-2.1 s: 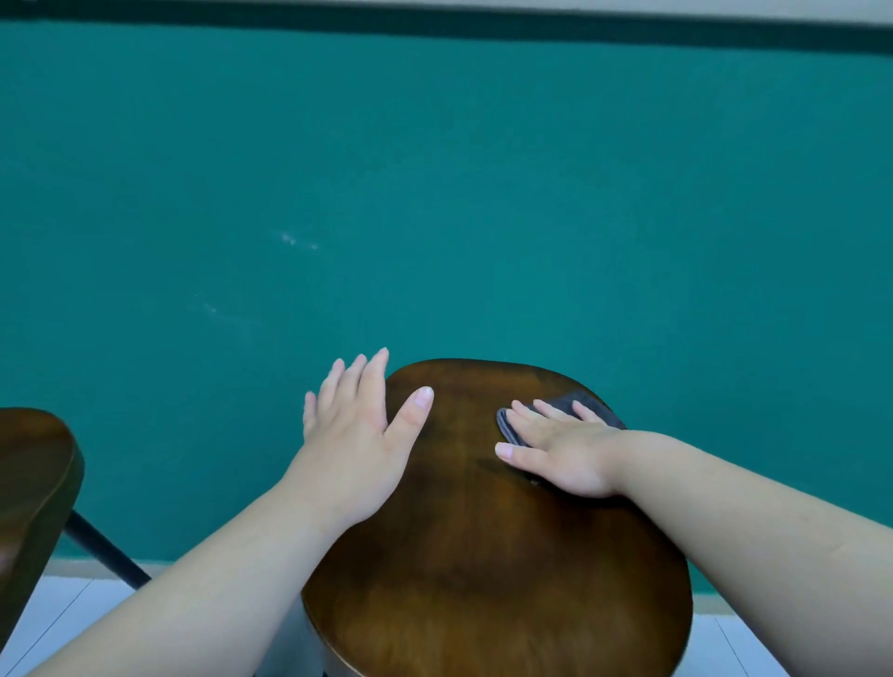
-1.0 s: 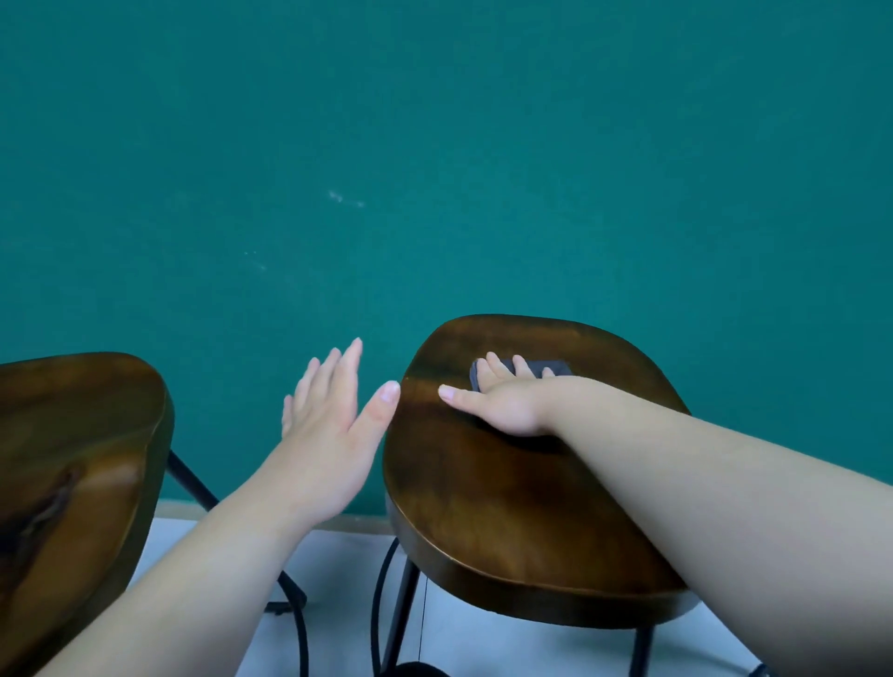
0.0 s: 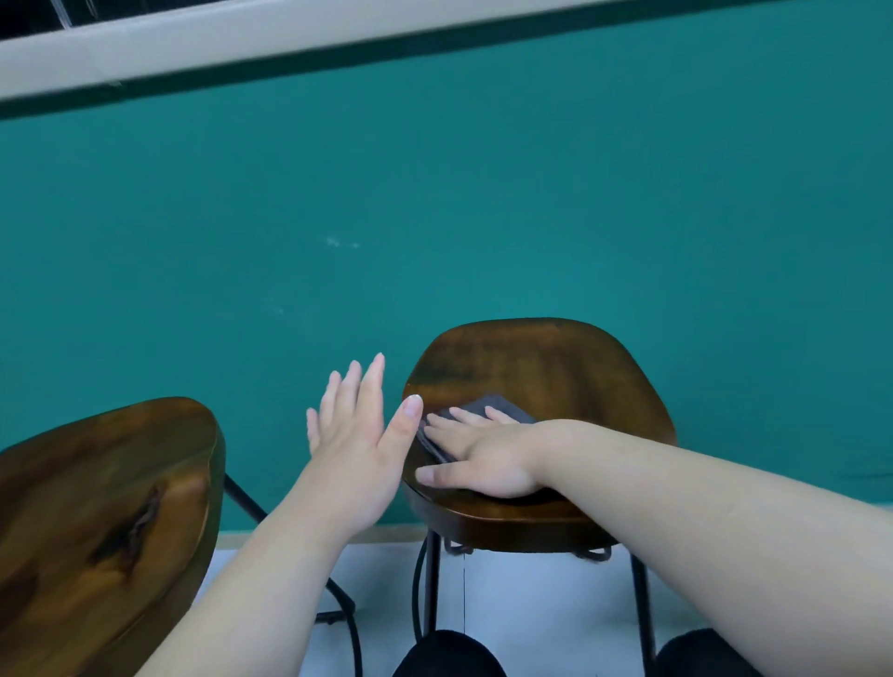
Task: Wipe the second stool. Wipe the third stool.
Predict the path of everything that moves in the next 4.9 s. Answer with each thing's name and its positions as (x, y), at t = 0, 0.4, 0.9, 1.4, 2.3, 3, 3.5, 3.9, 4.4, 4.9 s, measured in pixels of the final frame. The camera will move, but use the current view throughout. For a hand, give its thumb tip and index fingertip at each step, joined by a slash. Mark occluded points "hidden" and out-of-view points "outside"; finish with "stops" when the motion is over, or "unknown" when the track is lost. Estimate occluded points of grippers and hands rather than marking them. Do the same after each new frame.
dark gray folded cloth: (477, 419) (604, 411) (609, 463) (510, 468) (471, 463) (440, 483) (426, 445) (489, 475) (583, 473) (715, 475)
left hand: (408, 396)/(378, 352) (441, 399)/(415, 364) (429, 418)/(406, 376) (380, 422)/(361, 384) (348, 440)/(331, 408) (333, 454)/(321, 431) (337, 451)/(328, 423) (430, 464)/(422, 409) (581, 509)/(548, 428) (691, 484)/(656, 402)
right hand: (419, 467)/(423, 420) (546, 444)/(547, 410) (539, 538)/(539, 449) (450, 542)/(421, 445) (456, 527)/(413, 441) (424, 527)/(433, 465) (416, 504)/(396, 423) (465, 544)/(446, 471) (571, 546)/(562, 477) (729, 442)/(693, 470)

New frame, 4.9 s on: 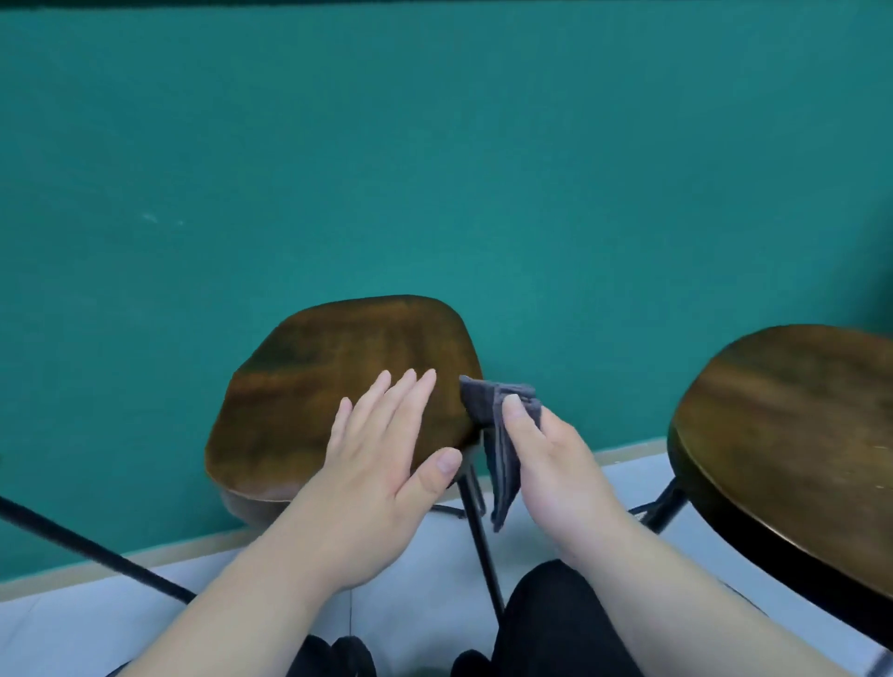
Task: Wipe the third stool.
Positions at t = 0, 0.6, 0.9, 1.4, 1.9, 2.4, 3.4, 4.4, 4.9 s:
dark gray folded cloth: (498, 426) outside outside outside outside outside outside outside outside
left hand: (450, 436)/(441, 365) (872, 447)/(823, 368) outside/(859, 364) outside/(855, 373) outside/(854, 378) outside/(862, 380) outside/(836, 375) outside/(856, 387) outside/(850, 383)
right hand: (508, 395)/(483, 423) outside outside outside outside outside outside outside outside

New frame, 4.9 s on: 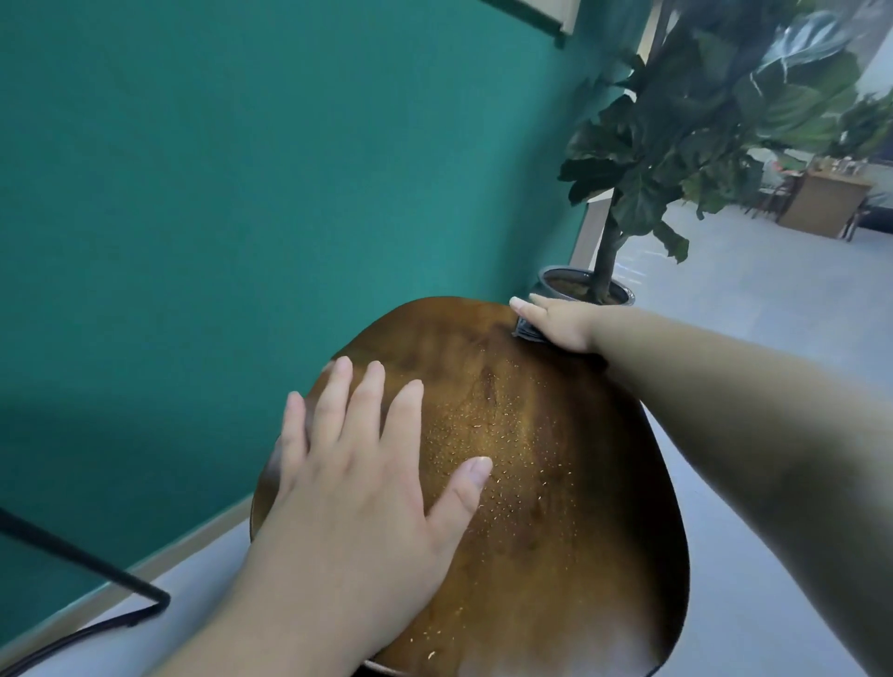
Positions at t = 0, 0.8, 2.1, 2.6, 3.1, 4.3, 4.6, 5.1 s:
dark gray folded cloth: (530, 328) (606, 445) (552, 400) (514, 333) (523, 359) (545, 397) (485, 343) (454, 320)
left hand: (477, 456)/(419, 375) (460, 450)/(400, 379) (451, 446)/(374, 389) (452, 447)/(378, 386) (447, 443)/(377, 384) (454, 444)/(379, 388) (457, 451)/(388, 422) (443, 441)/(381, 428)
right hand: (511, 302)/(533, 298) (604, 433)/(590, 388) (533, 380)/(534, 347) (488, 305)/(515, 295) (501, 347)/(514, 311) (517, 381)/(502, 343) (459, 318)/(462, 294) (434, 294)/(454, 289)

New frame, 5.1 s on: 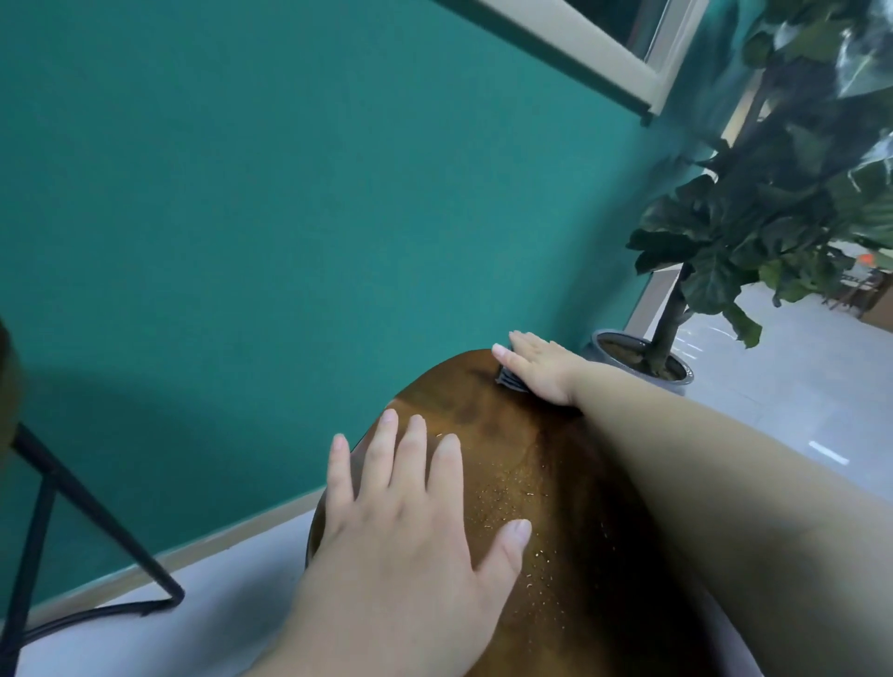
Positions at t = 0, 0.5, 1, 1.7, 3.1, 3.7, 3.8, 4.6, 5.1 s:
dark gray folded cloth: (513, 377) (576, 440) (676, 616) outside (617, 500) outside outside (578, 486) (576, 391)
left hand: (504, 510)/(436, 479) (513, 508)/(440, 421) (508, 505)/(438, 423) (512, 510)/(446, 426) (510, 506)/(443, 435) (506, 505)/(441, 437) (505, 504)/(441, 435) (503, 515)/(443, 446) (507, 513)/(447, 441)
right hand: (499, 349)/(516, 345) (550, 422)/(551, 386) (697, 631)/(621, 499) outside/(592, 547) (598, 502)/(605, 439) outside outside (547, 475)/(571, 428) (570, 369)/(586, 367)

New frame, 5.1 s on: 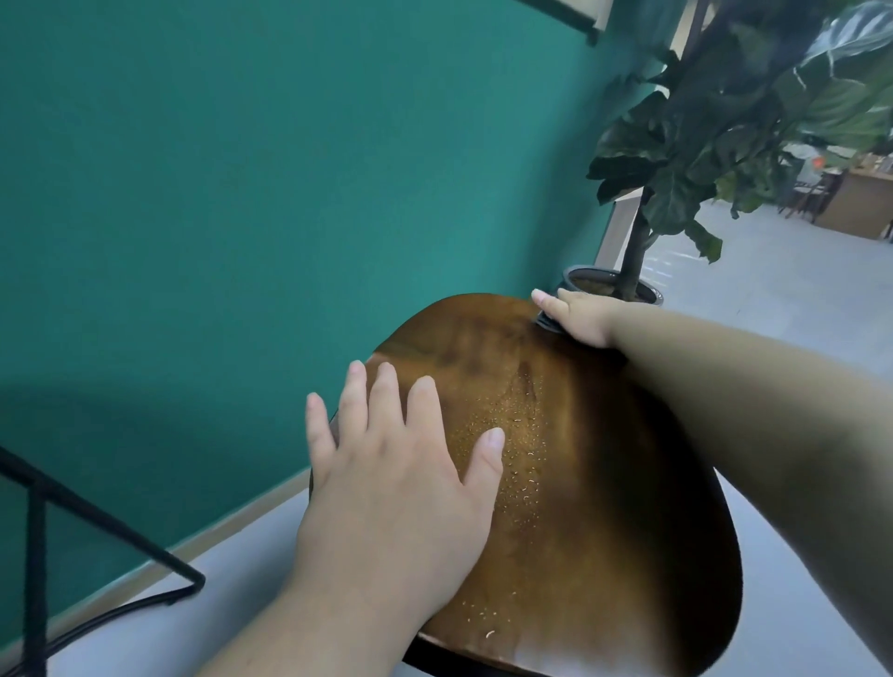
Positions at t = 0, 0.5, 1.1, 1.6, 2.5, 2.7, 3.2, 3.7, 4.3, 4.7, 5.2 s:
dark gray folded cloth: (550, 321) (552, 338) (633, 548) (602, 621) (529, 334) (519, 320) (523, 311) (581, 441) (632, 603) (602, 570) (582, 481)
left hand: (492, 430)/(428, 380) (488, 427)/(425, 376) (485, 419)/(422, 371) (484, 421)/(428, 382) (491, 422)/(436, 382) (496, 425)/(440, 378) (490, 422)/(436, 368) (487, 423)/(427, 381) (470, 415)/(425, 381) (454, 407)/(426, 354) (376, 348)/(343, 333)
right hand: (542, 300)/(557, 297) (530, 342)/(556, 311) (584, 626)/(544, 458) outside/(549, 555) (505, 337)/(537, 306) (504, 304)/(539, 281) (500, 313)/(540, 298) (525, 485)/(535, 391) outside/(520, 491) (444, 590)/(533, 597) (534, 486)/(527, 403)

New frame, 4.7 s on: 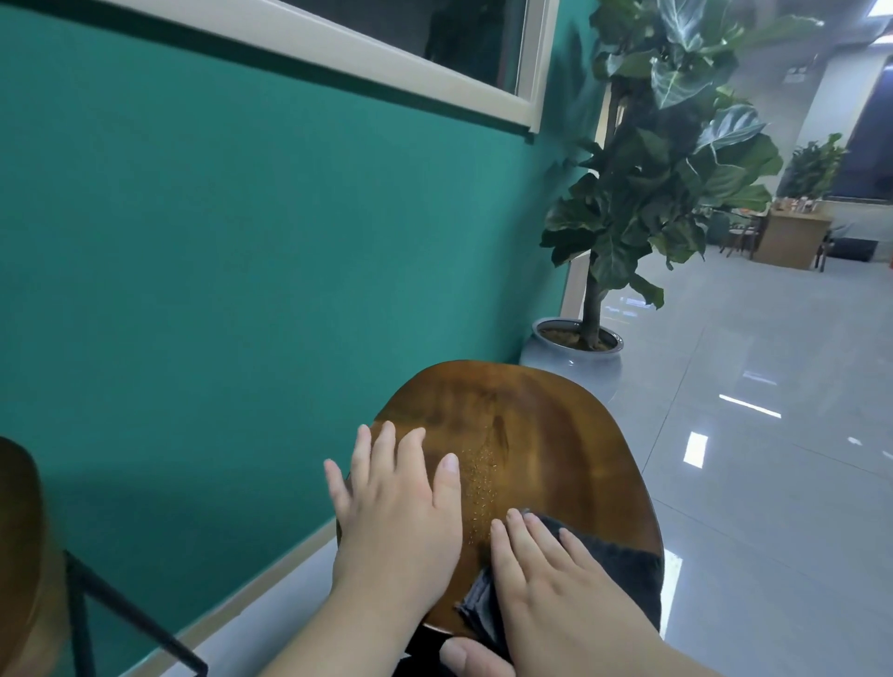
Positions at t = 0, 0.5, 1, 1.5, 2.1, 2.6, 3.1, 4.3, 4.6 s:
dark gray folded cloth: (565, 572) (547, 507) (492, 409) (464, 374) (533, 457) (570, 514) (499, 449) (471, 414) (539, 479)
left hand: (444, 457)/(420, 420) (380, 418)/(350, 408) (402, 426)/(366, 413) (406, 430)/(371, 415) (405, 431)/(368, 417) (414, 432)/(371, 418) (423, 438)/(382, 420) (418, 436)/(383, 429) (416, 434)/(382, 430)
right hand: (449, 595)/(520, 608) (511, 515)/(501, 451) (484, 406)/(476, 373) (456, 362)/(473, 360) (505, 465)/(498, 413) (546, 535)/(508, 467) (475, 448)/(464, 407) (450, 414)/(455, 380) (510, 490)/(499, 430)

